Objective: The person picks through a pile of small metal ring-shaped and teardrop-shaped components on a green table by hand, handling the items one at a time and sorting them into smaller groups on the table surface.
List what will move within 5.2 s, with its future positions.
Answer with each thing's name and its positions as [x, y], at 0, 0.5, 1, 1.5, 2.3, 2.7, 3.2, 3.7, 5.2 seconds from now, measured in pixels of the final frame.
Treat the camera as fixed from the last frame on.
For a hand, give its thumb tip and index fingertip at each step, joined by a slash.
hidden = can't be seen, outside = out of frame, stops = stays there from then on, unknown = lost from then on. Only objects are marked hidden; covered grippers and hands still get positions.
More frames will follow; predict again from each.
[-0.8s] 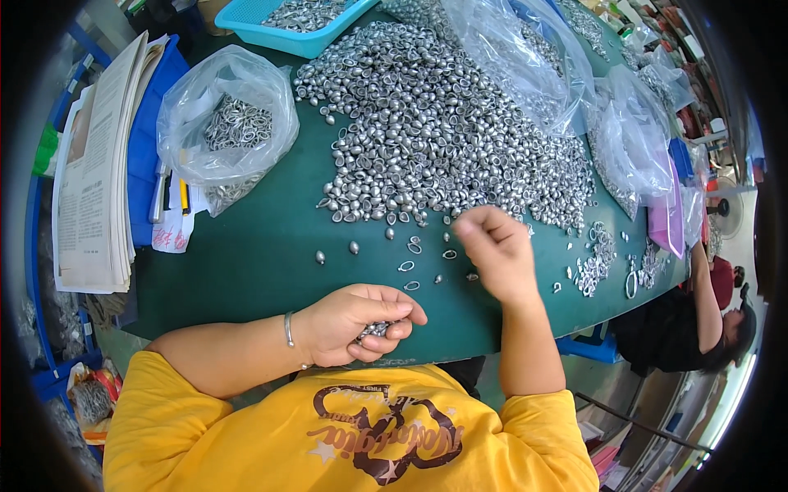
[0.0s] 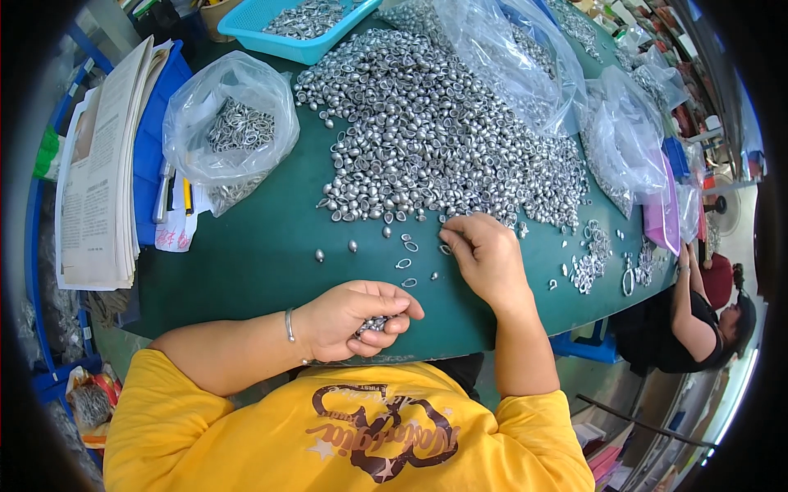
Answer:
right hand: [449, 233]/[452, 225] [453, 217]/[452, 214] [471, 210]/[469, 213] [447, 208]/[444, 211] [428, 235]/[428, 232] [442, 275]/[450, 264] [429, 231]/[405, 207] [429, 226]/[424, 214] [416, 227]/[411, 226]

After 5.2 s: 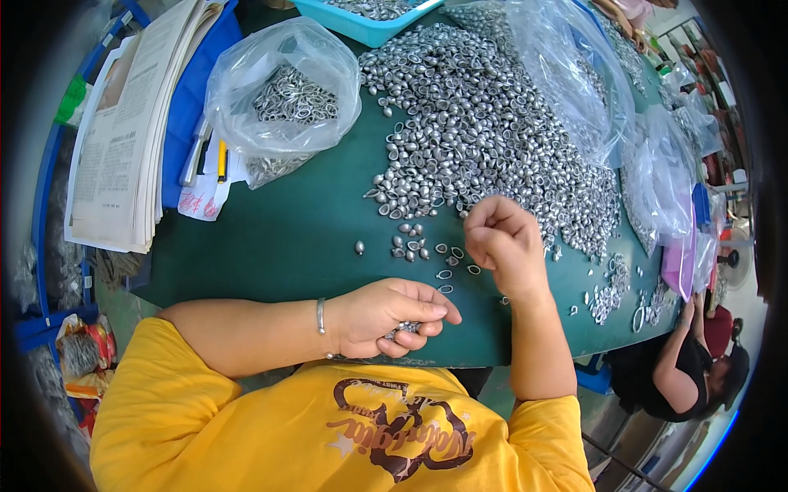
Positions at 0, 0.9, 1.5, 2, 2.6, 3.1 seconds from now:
right hand: [462, 233]/[456, 231] [425, 239]/[425, 229] [456, 248]/[453, 238] [451, 244]/[424, 218] [441, 238]/[437, 227] [442, 260]/[436, 245]

